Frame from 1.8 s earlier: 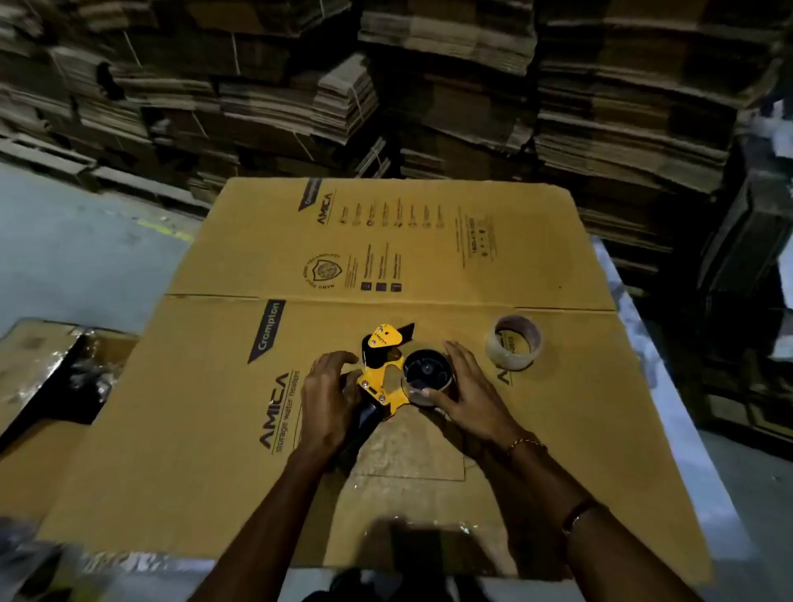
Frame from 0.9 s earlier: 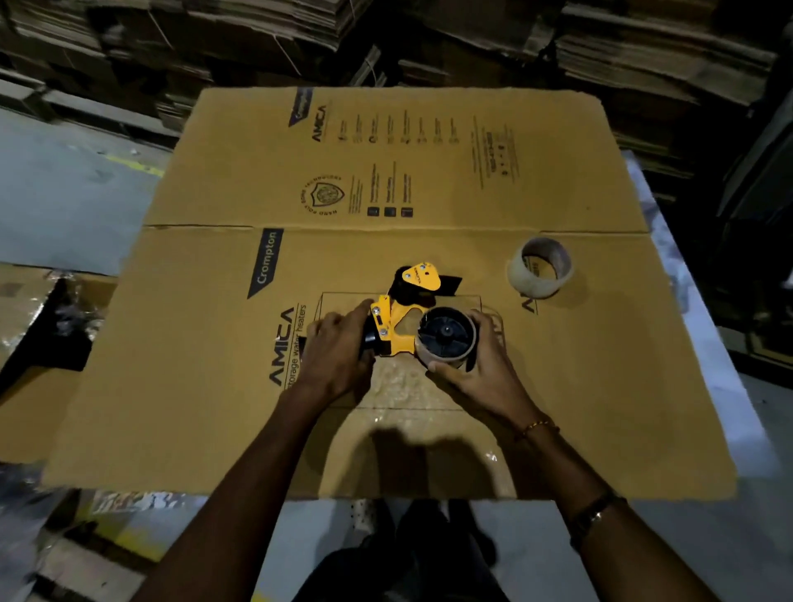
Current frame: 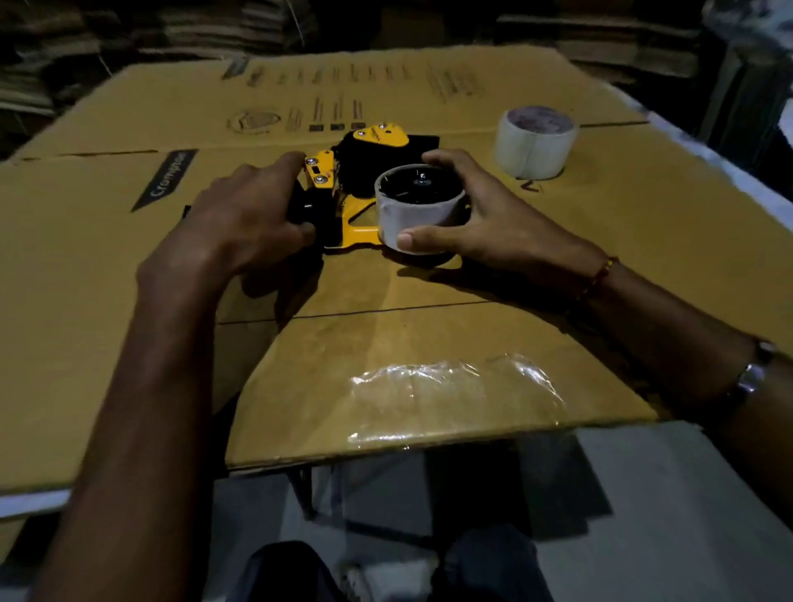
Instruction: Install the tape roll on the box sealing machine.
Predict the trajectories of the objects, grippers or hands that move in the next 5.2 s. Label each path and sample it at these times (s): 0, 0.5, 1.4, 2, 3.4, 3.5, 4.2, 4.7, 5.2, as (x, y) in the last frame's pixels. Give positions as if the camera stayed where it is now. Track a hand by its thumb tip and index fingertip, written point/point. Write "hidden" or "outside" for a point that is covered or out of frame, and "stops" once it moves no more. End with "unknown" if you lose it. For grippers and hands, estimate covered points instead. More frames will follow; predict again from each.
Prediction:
yellow and black tape dispenser: (348, 196) (358, 237) (327, 257) (343, 241) (337, 242) (325, 254) (336, 267) stops
nearly empty tape roll: (421, 209) (445, 264) (442, 284) (439, 278) (428, 253) (414, 273) (424, 308) (423, 314) (426, 317)
left hand: (308, 225)/(304, 154) (351, 287)/(308, 203) (329, 321)/(265, 207) (325, 273)/(313, 174) (427, 316)/(361, 194) (421, 330)/(363, 200) (417, 369)/(343, 252) (400, 365)/(356, 261) (427, 384)/(363, 308)
right hand: (406, 239)/(422, 159) (427, 318)/(448, 200) (407, 353)/(454, 206) (407, 337)/(458, 189) (426, 253)/(435, 206) (408, 279)/(427, 210) (399, 370)/(423, 214) (406, 363)/(420, 221) (406, 370)/(417, 228)

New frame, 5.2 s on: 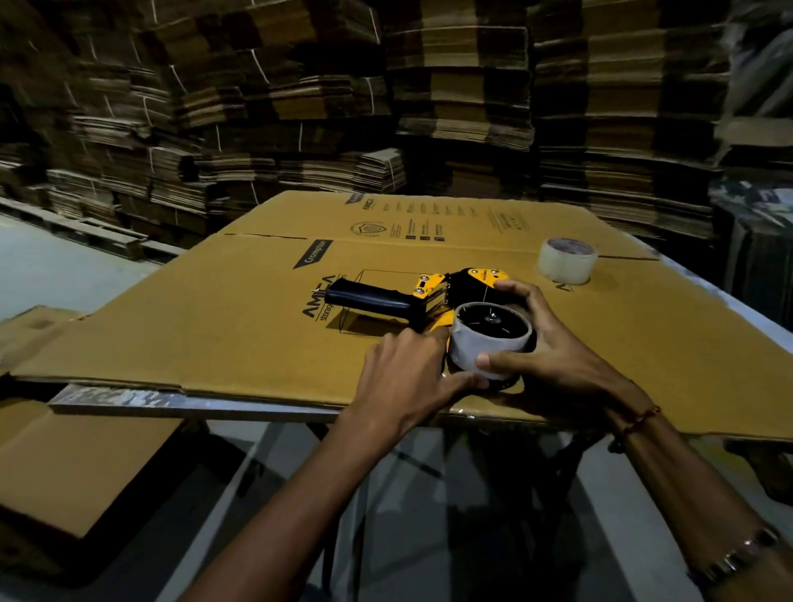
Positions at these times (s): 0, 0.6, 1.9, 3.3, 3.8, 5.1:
left hand: (489, 377)/(446, 335) (503, 377)/(471, 279) (487, 377)/(476, 278) stops
right hand: (477, 366)/(490, 285) (484, 364)/(508, 268) (488, 359)/(508, 275) (481, 357)/(509, 274) (486, 363)/(500, 295) (486, 357)/(501, 292)

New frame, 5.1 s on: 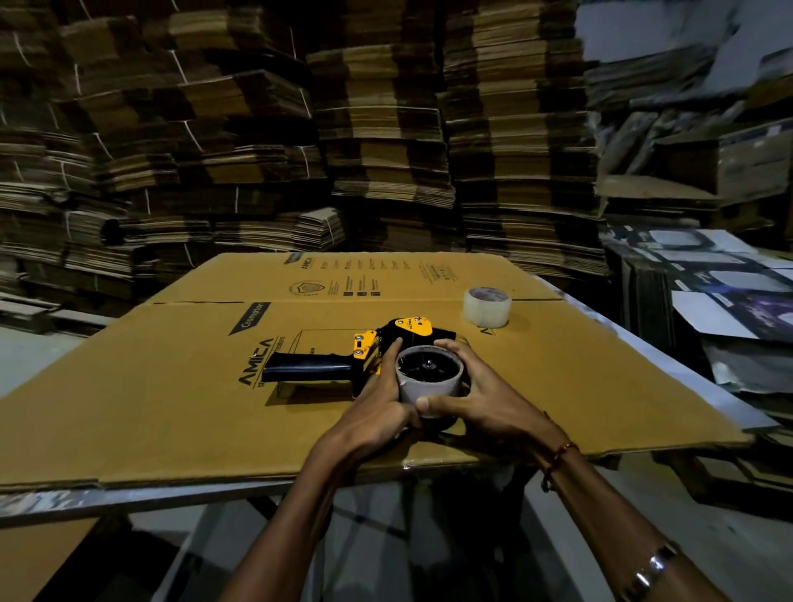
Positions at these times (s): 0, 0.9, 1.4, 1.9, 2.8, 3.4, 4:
left hand: (428, 426)/(408, 335) (450, 426)/(403, 333) (442, 430)/(421, 352) stops
right hand: (417, 407)/(427, 344) (422, 404)/(423, 351) (409, 408)/(426, 347) (411, 401)/(425, 348) (411, 404)/(423, 346) (413, 407)/(423, 341) (407, 405)/(429, 327)

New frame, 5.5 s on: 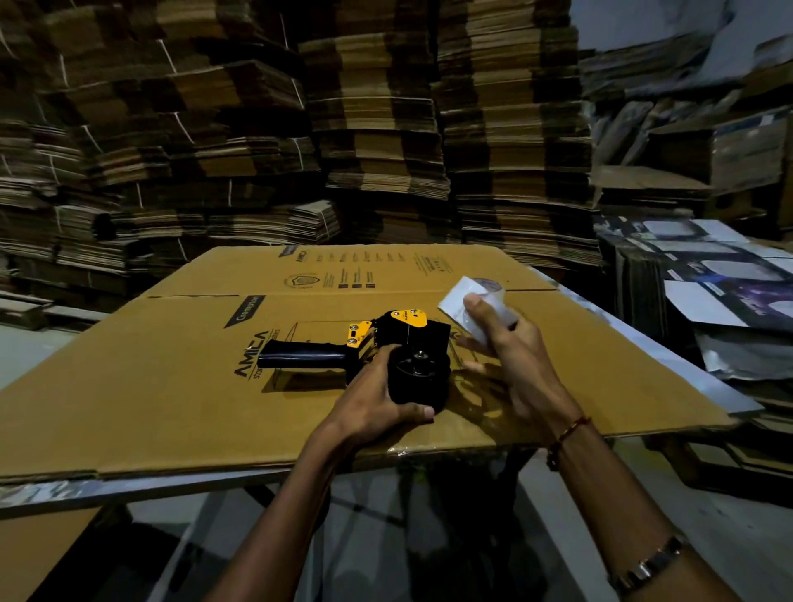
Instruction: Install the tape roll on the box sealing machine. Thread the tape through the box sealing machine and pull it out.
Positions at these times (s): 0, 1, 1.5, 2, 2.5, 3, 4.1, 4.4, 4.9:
yellow and black tape dispenser: (378, 346) (386, 298) (390, 287) (382, 291) (379, 288) (379, 307) (373, 331) stops
nearly empty tape roll: (477, 312) (497, 353) stops
fuller clear tape roll: (489, 288) (489, 288) (480, 290) (475, 292) (482, 298) (464, 266) (390, 306) (391, 314) (392, 324)
left hand: (434, 414)/(409, 348) (406, 301)/(399, 315) (408, 280)/(396, 316) (394, 279)/(390, 310) (364, 277)/(381, 303) (390, 357)/(370, 317) (372, 310)/(365, 284) (368, 331)/(374, 293) (381, 371)/(372, 287)
right hand: (468, 304)/(469, 304) (508, 295)/(527, 293) (470, 309)/(504, 275) (463, 314)/(495, 276) (471, 319)/(499, 283) (449, 294)/(477, 241) (398, 311)/(410, 282) (394, 345)/(413, 278) (390, 370)/(406, 285)

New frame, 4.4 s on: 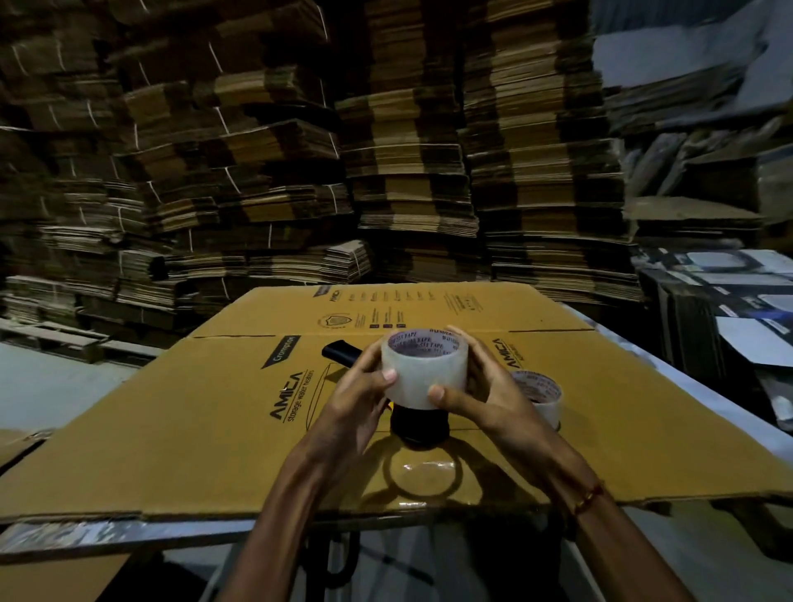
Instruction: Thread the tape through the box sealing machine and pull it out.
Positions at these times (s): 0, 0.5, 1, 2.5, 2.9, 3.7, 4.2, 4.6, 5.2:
yellow and black tape dispenser: (404, 392) (404, 392) (404, 392) (404, 392) (404, 392) (391, 374) (393, 365) (395, 364) (401, 365)
fuller clear tape roll: (424, 367) (425, 375) (421, 374) (422, 359) (426, 373) (430, 380) (426, 388) stops
left hand: (401, 382)/(406, 341) (413, 421)/(404, 335) (412, 406)/(401, 338) (404, 350)/(404, 341) (416, 384)/(406, 343) (434, 429)/(403, 359) (433, 438)/(409, 367) (429, 443)/(408, 370) (427, 437)/(415, 373)
right hand: (427, 396)/(445, 327) (423, 420)/(438, 333) (423, 416)/(443, 332) (448, 386)/(444, 332) (436, 392)/(436, 344) (420, 406)/(449, 347) (408, 433)/(435, 353) (407, 433)/(427, 351) (408, 437)/(433, 363)

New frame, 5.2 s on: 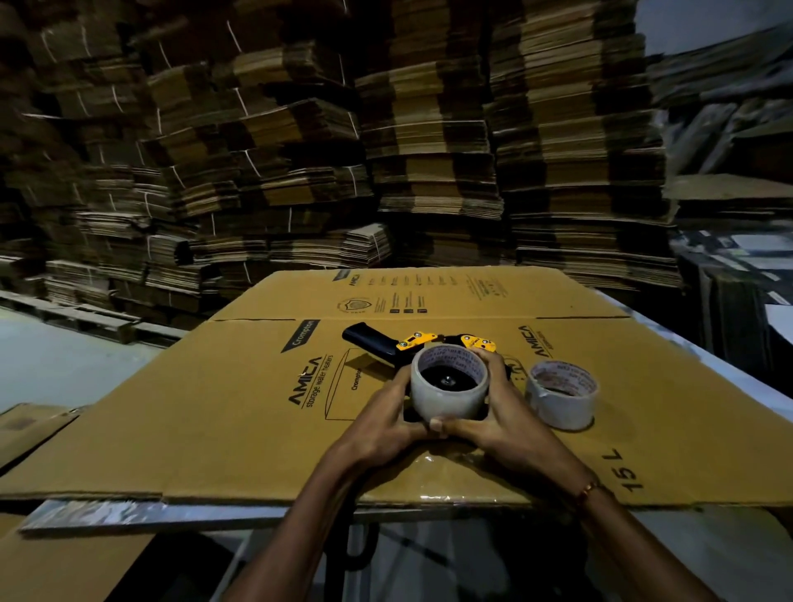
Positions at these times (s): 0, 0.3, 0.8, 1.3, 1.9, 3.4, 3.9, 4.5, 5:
fuller clear tape roll: (450, 382) (448, 383) (447, 384) (446, 382) (443, 386) (446, 395) (443, 399) stops
right hand: (430, 428)/(457, 351) (431, 423)/(457, 352) (430, 423)/(456, 348) (422, 419)/(473, 334) (422, 422)/(456, 343) (430, 434)/(447, 355) (430, 440)/(447, 357) (450, 444)/(465, 371) (458, 426)/(480, 400)

